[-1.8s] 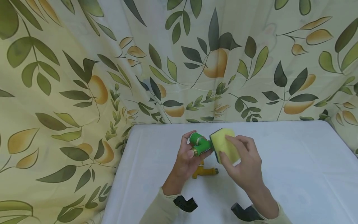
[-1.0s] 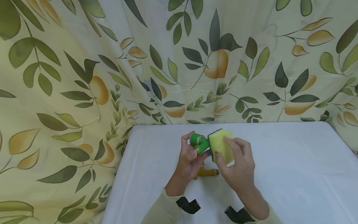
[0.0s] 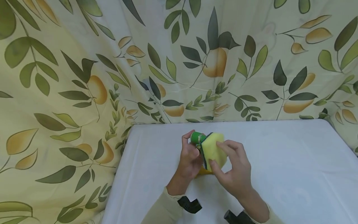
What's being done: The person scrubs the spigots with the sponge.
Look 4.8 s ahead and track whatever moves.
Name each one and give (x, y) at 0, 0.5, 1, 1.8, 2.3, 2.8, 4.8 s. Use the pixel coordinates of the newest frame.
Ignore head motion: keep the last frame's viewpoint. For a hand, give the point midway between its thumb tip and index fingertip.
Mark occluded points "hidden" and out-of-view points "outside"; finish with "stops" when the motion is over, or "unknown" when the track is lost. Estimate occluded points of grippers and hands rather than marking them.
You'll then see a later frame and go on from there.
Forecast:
green spigot: (198, 140) (199, 142) (199, 144) (200, 143) (211, 156) (215, 159) (206, 150)
yellow scrub sponge: (213, 151) (215, 148) (217, 148) (221, 146) (221, 150) (224, 148) (230, 142)
left hand: (201, 139) (201, 139) (200, 139) (201, 133) (213, 146) (216, 152) (209, 143)
right hand: (223, 149) (221, 148) (226, 146) (227, 145) (226, 146) (230, 149) (232, 145)

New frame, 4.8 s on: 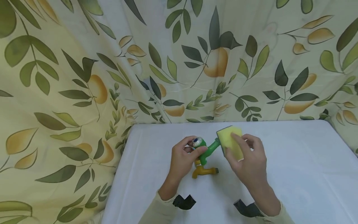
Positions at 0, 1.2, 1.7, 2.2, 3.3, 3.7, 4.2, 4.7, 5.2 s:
green spigot: (206, 150) (207, 150) (207, 149) (204, 147) (206, 149) (207, 144) stops
yellow scrub sponge: (230, 142) (226, 144) (228, 142) (223, 147) (226, 144) (229, 140) (228, 139) (227, 134) (228, 138)
left hand: (209, 144) (208, 143) (207, 143) (205, 141) (210, 142) (214, 147) (216, 148) (219, 150) (214, 146)
right hand: (232, 145) (230, 150) (230, 149) (226, 153) (237, 147) (233, 143) (233, 139) (229, 139) (234, 137)

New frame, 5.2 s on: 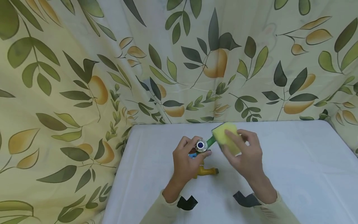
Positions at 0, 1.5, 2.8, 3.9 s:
green spigot: (206, 144) (201, 144) (193, 131) (194, 137)
yellow scrub sponge: (227, 138) (230, 142) (233, 142) (236, 146)
left hand: (213, 146) (211, 145) (197, 123) (195, 129)
right hand: (233, 137) (236, 139) (237, 141) (241, 145)

